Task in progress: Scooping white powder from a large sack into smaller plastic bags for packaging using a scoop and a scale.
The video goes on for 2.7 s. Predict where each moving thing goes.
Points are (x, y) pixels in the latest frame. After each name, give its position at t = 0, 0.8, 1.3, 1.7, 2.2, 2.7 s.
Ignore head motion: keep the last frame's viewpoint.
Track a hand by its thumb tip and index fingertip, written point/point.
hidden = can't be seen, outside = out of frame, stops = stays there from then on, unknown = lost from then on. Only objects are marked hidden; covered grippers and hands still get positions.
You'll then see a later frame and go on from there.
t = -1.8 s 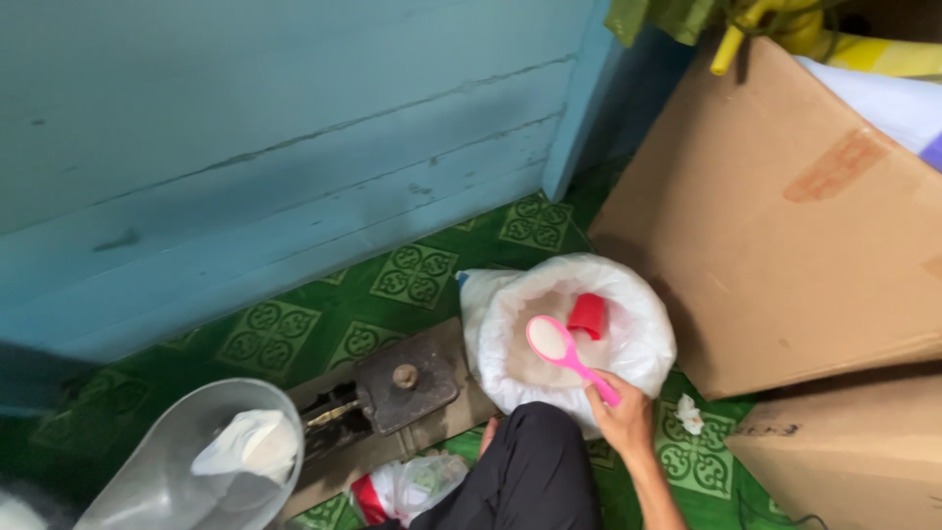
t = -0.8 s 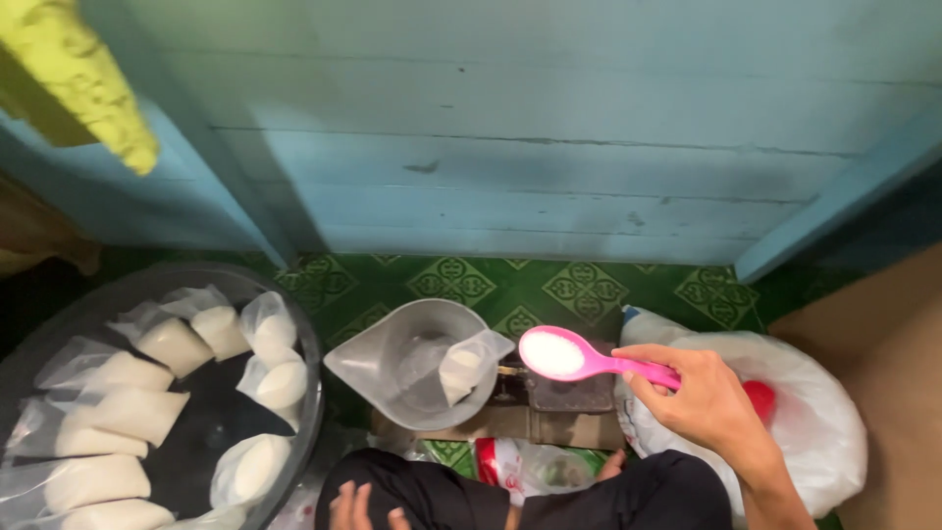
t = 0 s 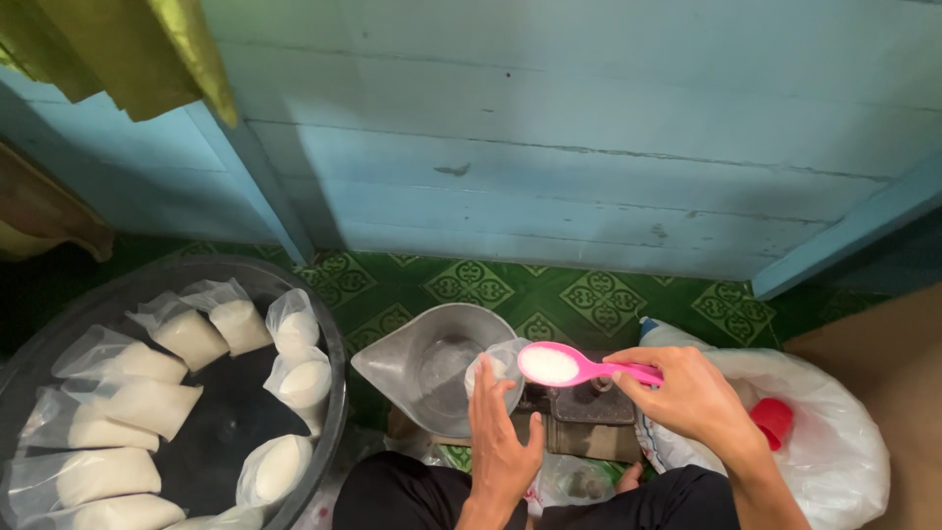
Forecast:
pink plastic spoon: (581, 368) (545, 358) (540, 357) (537, 356) (535, 348) (518, 364)
left hand: (534, 414)/(520, 389) (537, 411)/(519, 393) (536, 410)/(517, 392) (519, 415)/(512, 390) (473, 408)/(454, 360) (474, 402)/(460, 356)
right hand: (620, 375)/(605, 369) (579, 359)/(569, 356) (581, 356)/(566, 355) (575, 351)/(563, 355) (563, 341)/(552, 340) (565, 372)/(550, 380)

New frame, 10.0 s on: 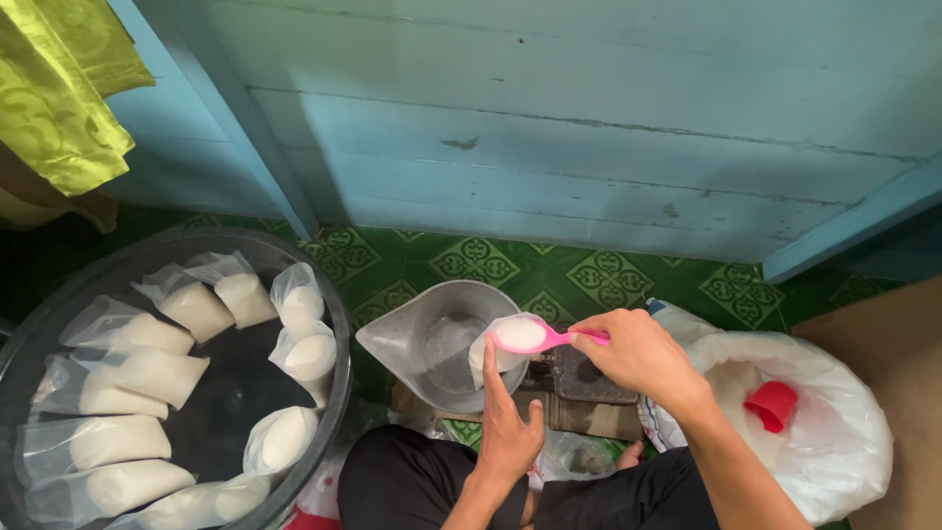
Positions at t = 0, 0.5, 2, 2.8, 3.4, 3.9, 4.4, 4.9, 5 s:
pink plastic spoon: (548, 337) (548, 338) (526, 344) (719, 347) (783, 425) (757, 401) (823, 369) (810, 353) (813, 354)
small clear plastic bag of powder: (497, 350) (497, 350) (505, 346) (486, 334) stops
large white sack of powder: (776, 415) (776, 415) (776, 415) (776, 415) (776, 415) (776, 415) (769, 401) (758, 399) (761, 400)
left hand: (534, 401)/(489, 340) (530, 404)/(492, 338) (516, 408)/(475, 342) (499, 505)/(480, 467) (624, 437)/(653, 449) (639, 457)/(629, 447) (662, 429)/(624, 391) (668, 422)/(638, 414) (669, 422)/(638, 413)
right hand: (579, 337)/(570, 335) (584, 336)/(571, 336) (568, 351)/(562, 359) (757, 372)/(746, 365) (804, 451)/(802, 444) (777, 415)/(792, 415) (832, 393)/(899, 363) (837, 375)/(850, 389) (837, 380)/(849, 393)

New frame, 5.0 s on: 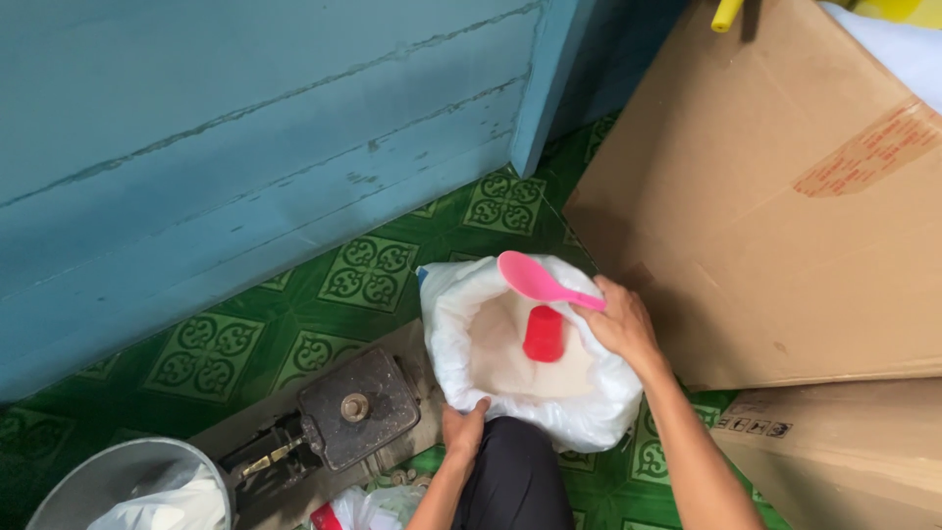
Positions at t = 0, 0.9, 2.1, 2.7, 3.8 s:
pink plastic spoon: (546, 284) (587, 234) (534, 310) (549, 332) (535, 346)
red plastic cup: (545, 333) (545, 333) (559, 331) (585, 338) (585, 338)
left hand: (485, 399)/(462, 400) (498, 395)/(491, 380) (484, 390)/(466, 388) (483, 392)/(465, 389) (451, 510)/(449, 485)
right hand: (573, 303)/(591, 306) (596, 263)/(621, 255) (580, 327)/(577, 299) (550, 337)/(581, 356) (559, 378)/(557, 391)

